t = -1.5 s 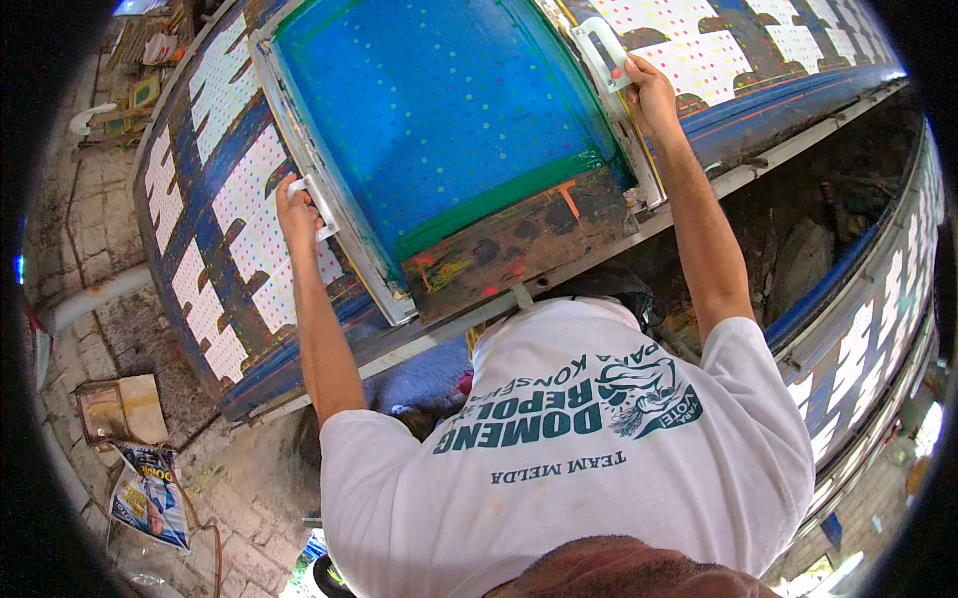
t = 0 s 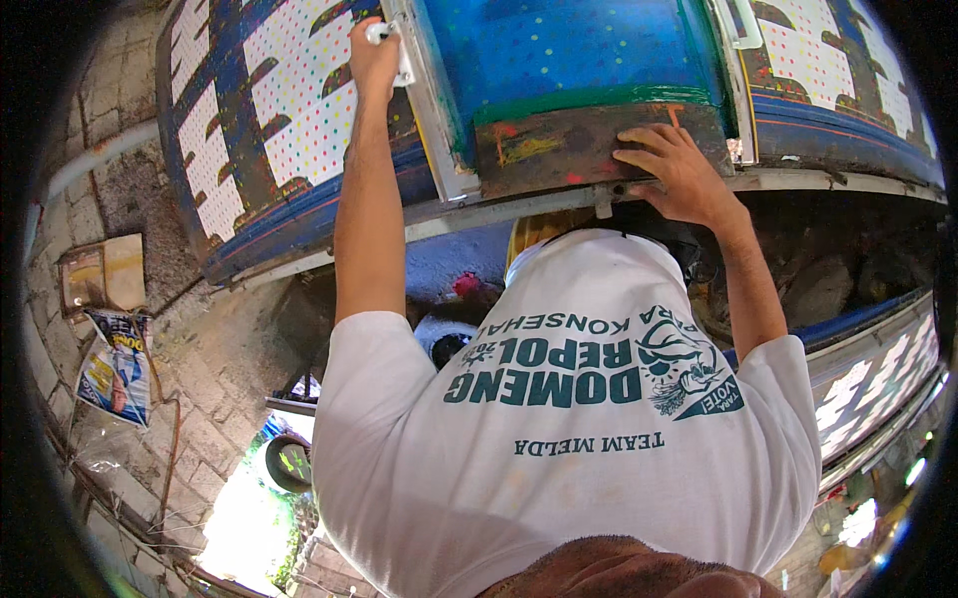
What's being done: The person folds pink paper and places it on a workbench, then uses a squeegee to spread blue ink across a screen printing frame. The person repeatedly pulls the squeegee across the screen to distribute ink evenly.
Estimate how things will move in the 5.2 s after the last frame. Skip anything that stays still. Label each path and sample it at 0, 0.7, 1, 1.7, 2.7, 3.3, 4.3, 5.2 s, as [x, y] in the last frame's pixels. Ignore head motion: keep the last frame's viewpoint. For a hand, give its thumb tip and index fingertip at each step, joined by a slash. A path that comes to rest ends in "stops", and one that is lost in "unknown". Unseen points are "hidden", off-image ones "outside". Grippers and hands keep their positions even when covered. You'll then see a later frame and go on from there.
screen printing frame with blue mesh: [576, 52] [571, 40] [567, 33] [552, 16] [558, 15] [555, 16] [554, 6] outside
paint-stained wooden squeegee: [599, 147] [606, 125] [605, 120] [607, 121] [596, 57] outside [576, 20] [605, 132]
left hand: [396, 36]/[378, 24] [411, 32]/[389, 17] [408, 30]/[385, 22] [409, 17]/[388, 21] [398, 24]/[385, 25] [392, 38]/[375, 43] [400, 28]/[389, 39] [402, 20]/[392, 28]
right hand: [645, 181]/[624, 148] [661, 139]/[619, 106] [657, 136]/[622, 104] [644, 132]/[615, 101] [620, 64]/[594, 39] outside [596, 19]/[583, 17] [641, 140]/[612, 118]

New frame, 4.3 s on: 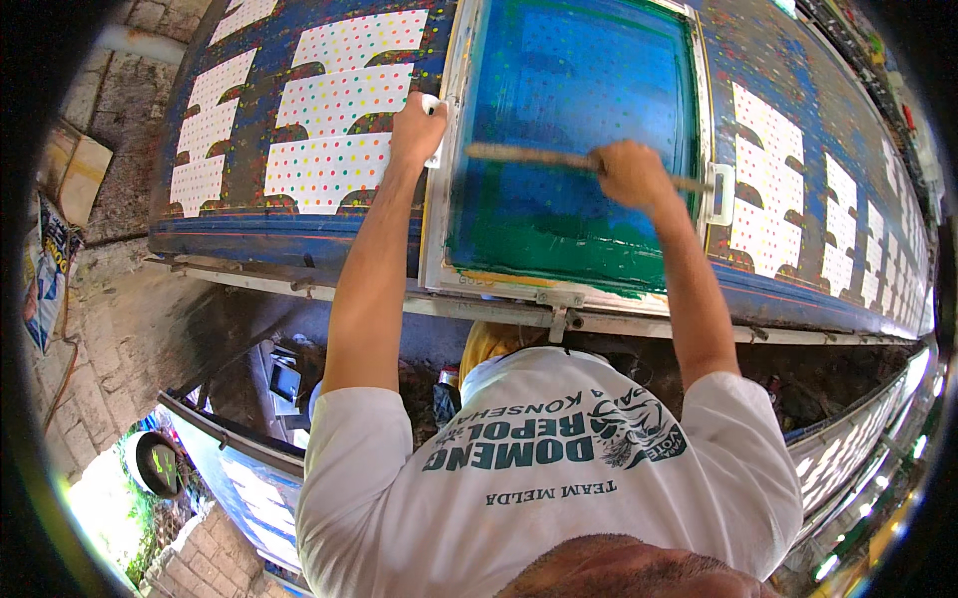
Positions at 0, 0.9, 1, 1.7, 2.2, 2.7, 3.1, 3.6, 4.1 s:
screen printing frame with blue mesh: [576, 142] [576, 130] [576, 131] [569, 134] [570, 135] [575, 131] [574, 128] [580, 127] [587, 122]
paint-stained wooden squeegee: [591, 164] [577, 270] [571, 284] stops
left hand: [444, 104]/[429, 108] [450, 98]/[436, 99] [450, 96]/[435, 100] [424, 98]/[404, 113] [420, 95]/[403, 114] [425, 92]/[414, 112] [428, 91]/[415, 109] [435, 89]/[424, 105] [443, 81]/[426, 61]
right hand: [607, 169]/[597, 163] [604, 283]/[587, 257] [600, 301]/[582, 268] [647, 81]/[631, 59] [664, 59]/[650, 43] [635, 65]/[618, 45] [630, 55]/[620, 49] [735, 181]/[736, 154] [709, 268]/[711, 263]

